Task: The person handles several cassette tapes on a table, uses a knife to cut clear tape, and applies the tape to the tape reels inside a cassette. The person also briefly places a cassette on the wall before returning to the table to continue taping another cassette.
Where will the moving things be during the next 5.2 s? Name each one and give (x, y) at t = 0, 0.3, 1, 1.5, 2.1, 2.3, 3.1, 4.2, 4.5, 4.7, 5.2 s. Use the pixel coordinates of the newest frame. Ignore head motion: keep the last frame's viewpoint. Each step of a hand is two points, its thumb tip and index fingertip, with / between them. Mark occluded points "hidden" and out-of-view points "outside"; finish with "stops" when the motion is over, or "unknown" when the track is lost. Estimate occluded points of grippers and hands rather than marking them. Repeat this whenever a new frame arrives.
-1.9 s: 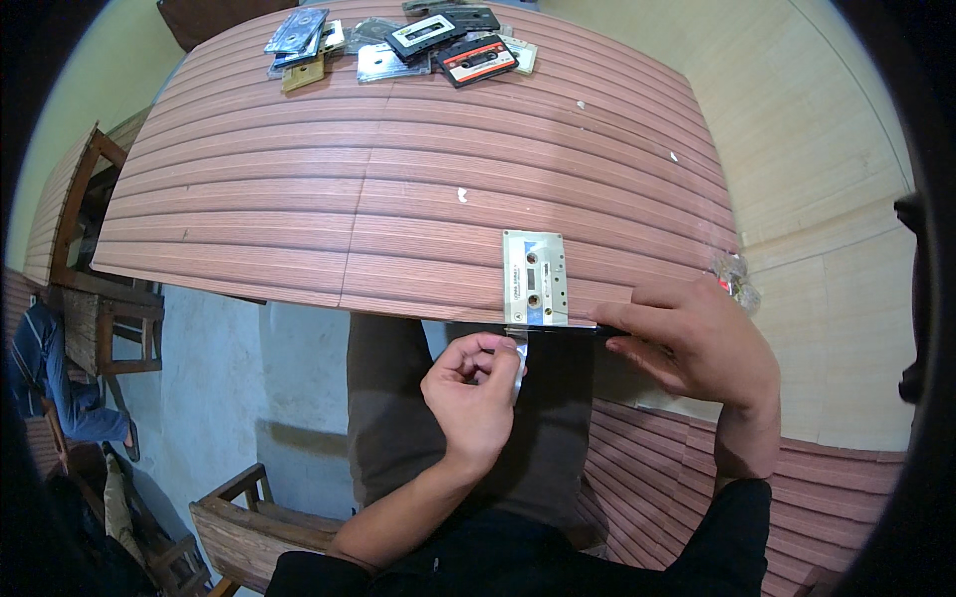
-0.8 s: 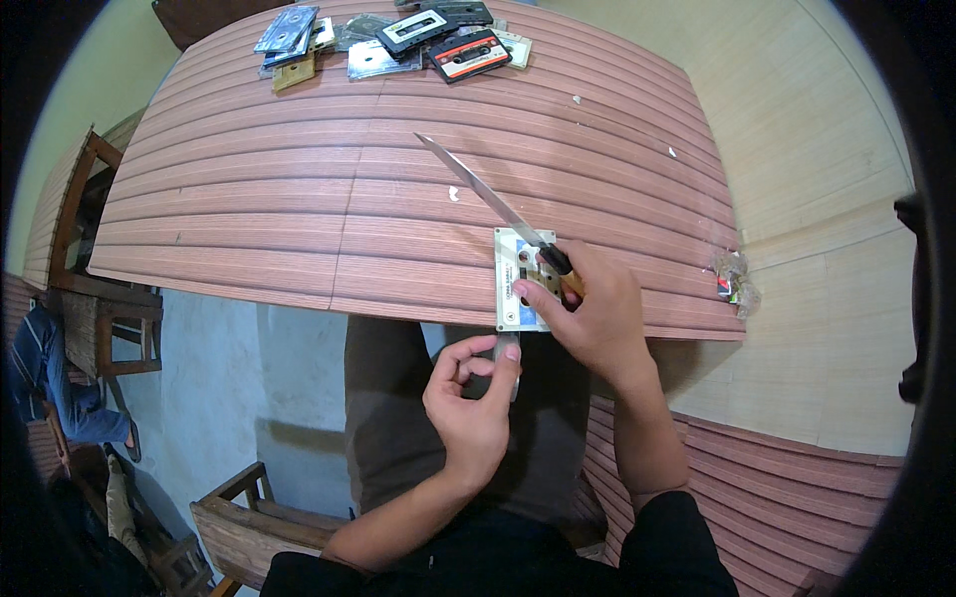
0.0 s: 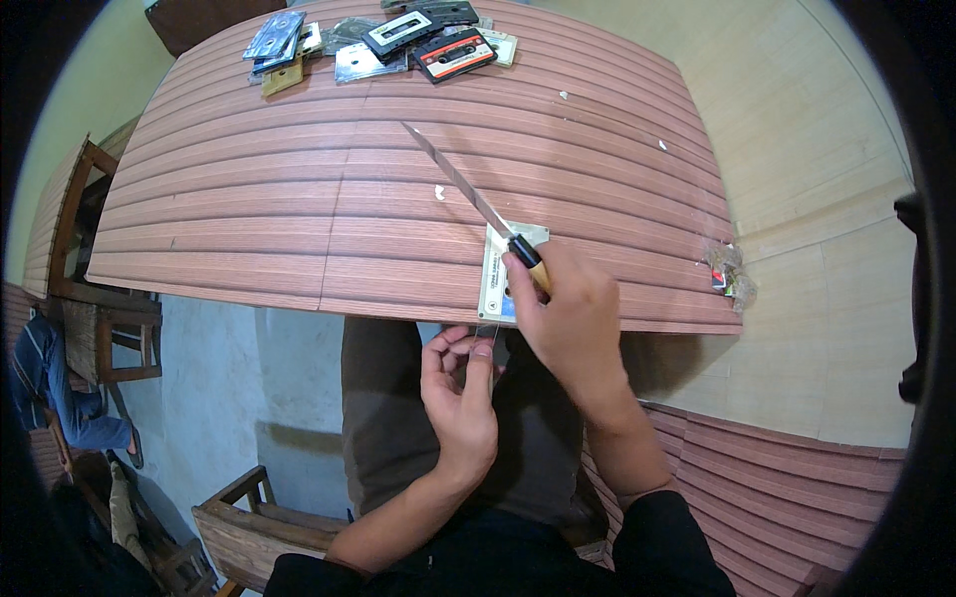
kitchen knife with wooden handle: (490, 215) (510, 308) (525, 327) (487, 323) (533, 199) (592, 170) (615, 178) (584, 188) (582, 188) (594, 209) (588, 215)
roll of clear tape: (484, 366) (486, 370) (499, 382) (504, 385) (397, 327) (386, 266) (389, 250) (389, 250) (393, 250) (457, 301) (504, 376)
left hand: (481, 345)/(465, 326) (487, 347)/(459, 323) (489, 346)/(495, 337) (493, 350)/(507, 347) (426, 303)/(398, 275) (425, 259)/(379, 210) (492, 328)/(502, 305) (455, 281)/(414, 195) (416, 280)/(375, 193) (460, 336)/(445, 243) (501, 408)/(490, 324)
right hand: (512, 264)/(532, 263) (565, 326)/(556, 289) (602, 336)/(593, 317) (535, 344)/(540, 327) (555, 261)/(581, 261) (563, 239)/(586, 250) (563, 246)/(592, 256) (542, 272)/(550, 225) (559, 244)/(569, 224) (604, 225)/(616, 219) (506, 425)/(522, 389)

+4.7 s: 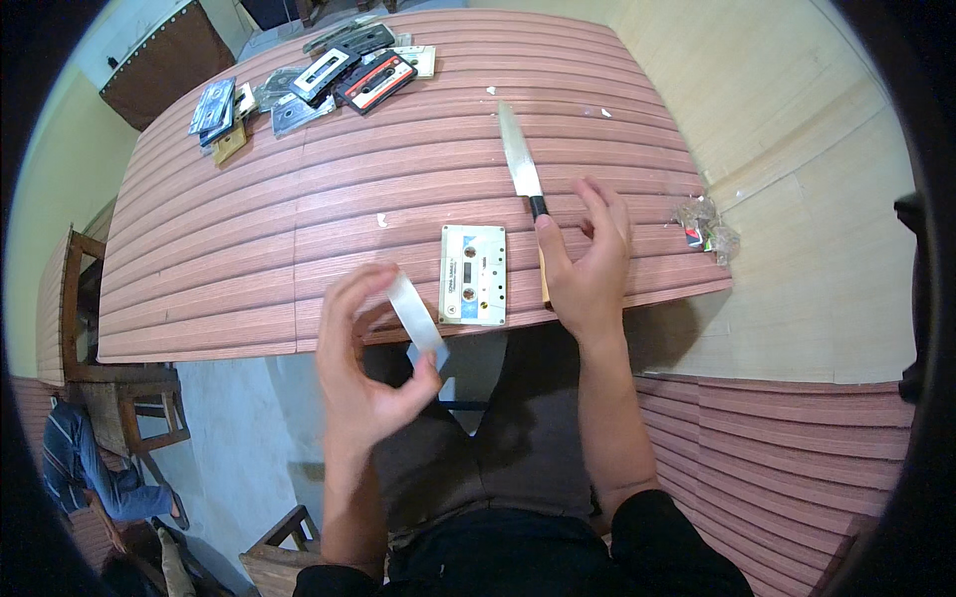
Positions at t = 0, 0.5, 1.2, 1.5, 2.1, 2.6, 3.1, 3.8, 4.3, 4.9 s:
roll of clear tape: (411, 321) (470, 384) (506, 364) (502, 372) (509, 368) (518, 369) stops
left hand: (426, 352)/(387, 270) (471, 416)/(449, 336) (463, 331)/(469, 309) (484, 378)/(478, 340) (472, 295)/(471, 287) stops
right hand: (549, 212)/(563, 203) (482, 430)/(489, 394) (509, 403)/(511, 372) (501, 415)/(509, 384) (496, 379)/(506, 360) (507, 365)/(507, 358) (508, 365)/(508, 362) stops

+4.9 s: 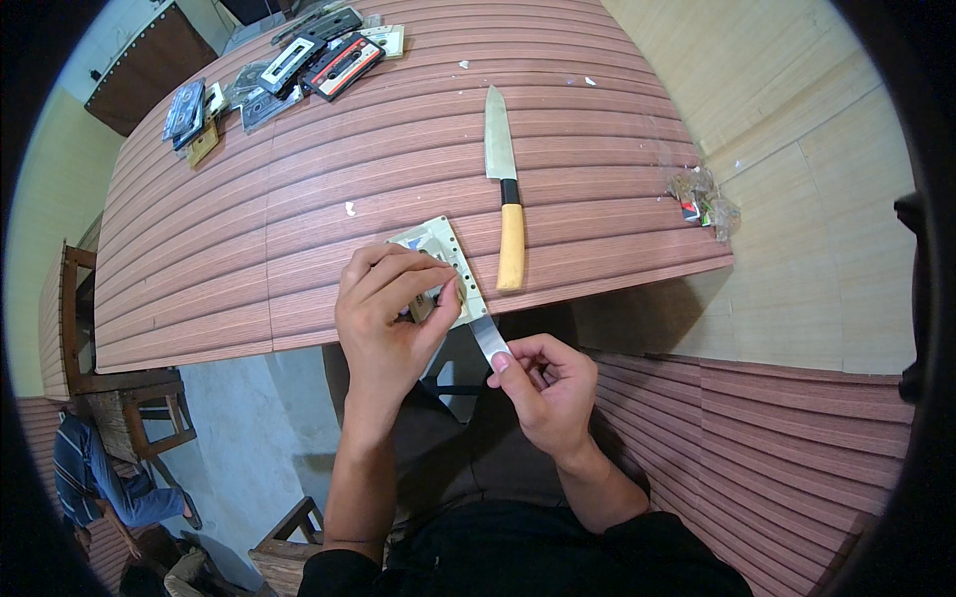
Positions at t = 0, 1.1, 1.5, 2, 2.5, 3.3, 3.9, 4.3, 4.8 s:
left hand: (445, 284)/(444, 271) (455, 272)/(442, 265) (465, 271)/(440, 265) (463, 265)/(439, 261) (466, 285)/(439, 265) (475, 307)/(440, 267) (479, 289)/(440, 231) (471, 289)/(456, 243) (462, 272)/(445, 224)

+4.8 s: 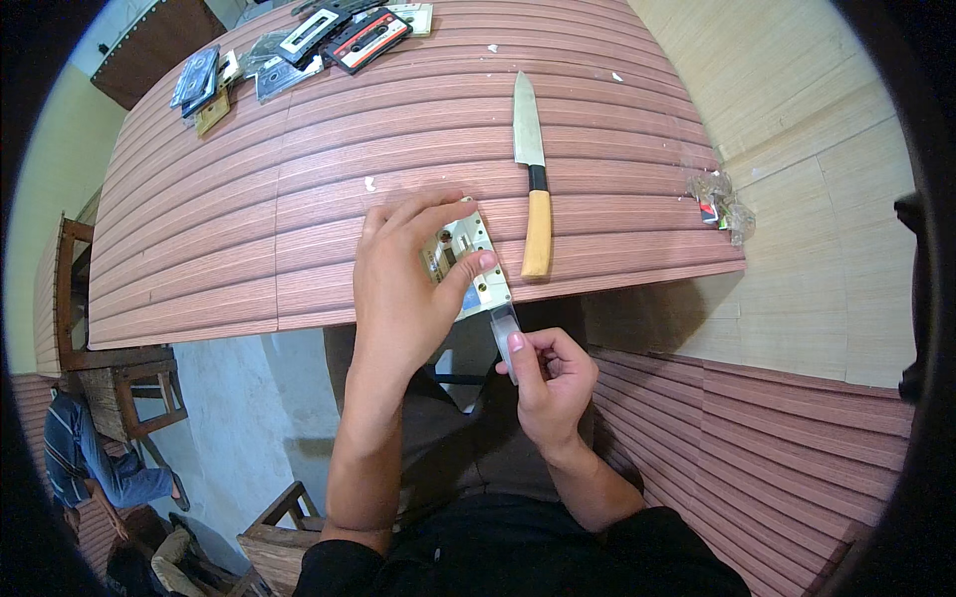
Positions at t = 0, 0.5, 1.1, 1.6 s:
white cassette with blue label: (463, 261) (479, 245) (464, 257) (464, 257)
roll of clear tape: (511, 351) (476, 353) (471, 360) (456, 361)
left hand: (484, 257)/(469, 206) (491, 245)/(509, 216) (428, 353)/(396, 329) (461, 344)/(442, 320)
right hand: (507, 336)/(508, 347) (475, 331)/(472, 343) (470, 356)/(471, 364) (473, 367)/(478, 363)

